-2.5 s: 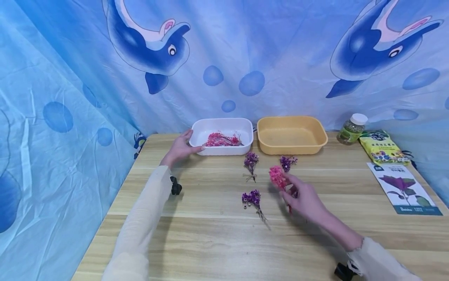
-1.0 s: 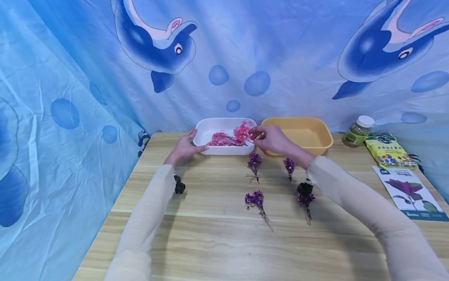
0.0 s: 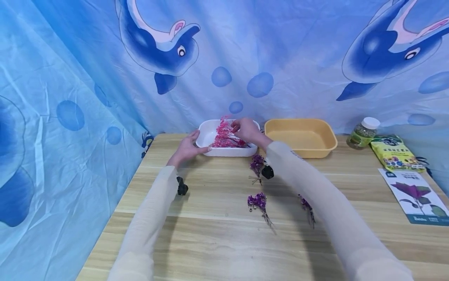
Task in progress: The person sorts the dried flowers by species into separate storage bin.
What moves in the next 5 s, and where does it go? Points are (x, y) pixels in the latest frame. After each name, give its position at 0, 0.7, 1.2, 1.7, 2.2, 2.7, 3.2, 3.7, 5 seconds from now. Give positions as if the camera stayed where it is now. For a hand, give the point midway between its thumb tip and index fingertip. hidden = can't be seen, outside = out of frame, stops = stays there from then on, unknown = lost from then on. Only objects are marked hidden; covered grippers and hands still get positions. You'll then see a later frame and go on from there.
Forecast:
purple dried flower bunch: (257, 165) (257, 165) (257, 165) (257, 165) (257, 165) (257, 165) (260, 164) (262, 164) (278, 156)
left hand: (199, 139) (199, 139) (200, 138) (198, 137) (219, 154) (249, 165) (258, 164) (257, 164) (270, 154)
right hand: (229, 131) (234, 125) (294, 126) (326, 134) stops

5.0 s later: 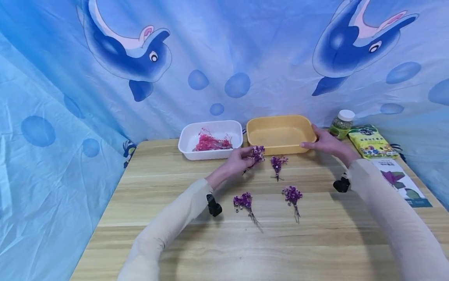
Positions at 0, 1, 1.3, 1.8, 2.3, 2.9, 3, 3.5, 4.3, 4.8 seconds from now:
purple dried flower bunch: (257, 155) (272, 128) (278, 128) (280, 137) stops
purple dried flower bunch: (278, 165) (278, 165) (278, 165) (278, 165) (278, 165) (280, 164) (280, 164) (281, 165) (278, 163) (281, 155)
left hand: (251, 154) (267, 125) (271, 126) (271, 128) (274, 163) (280, 164) (280, 164) (277, 165) (274, 161) (275, 153)

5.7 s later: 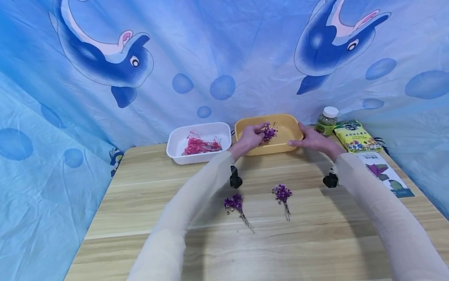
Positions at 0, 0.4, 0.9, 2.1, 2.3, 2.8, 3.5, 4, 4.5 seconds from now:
purple dried flower bunch: (236, 207) (236, 207) (236, 207) (238, 205) (239, 204) (239, 203) (241, 192) (244, 180) (251, 157)
left hand: (263, 129) (263, 130) (264, 130) (241, 203) (241, 204) (237, 204) (239, 192) (242, 181) (250, 158)

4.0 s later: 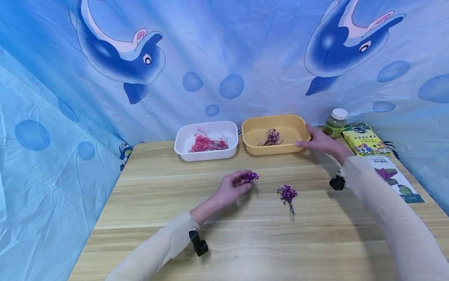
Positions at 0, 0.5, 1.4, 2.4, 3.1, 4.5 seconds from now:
purple dried flower bunch: (250, 179) (258, 156) (265, 122) (273, 136) hidden hidden
left hand: (248, 180) (256, 157) (264, 121) (262, 117) (278, 179) (285, 195)

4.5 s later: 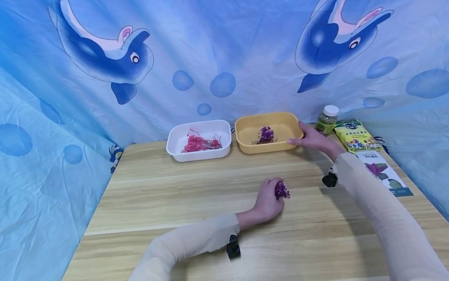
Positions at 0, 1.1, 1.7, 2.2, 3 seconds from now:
purple dried flower bunch: (281, 191) (274, 156) (274, 130) (275, 118) (280, 117)
left hand: (279, 193) (275, 154) (273, 126) (274, 113) (276, 113)

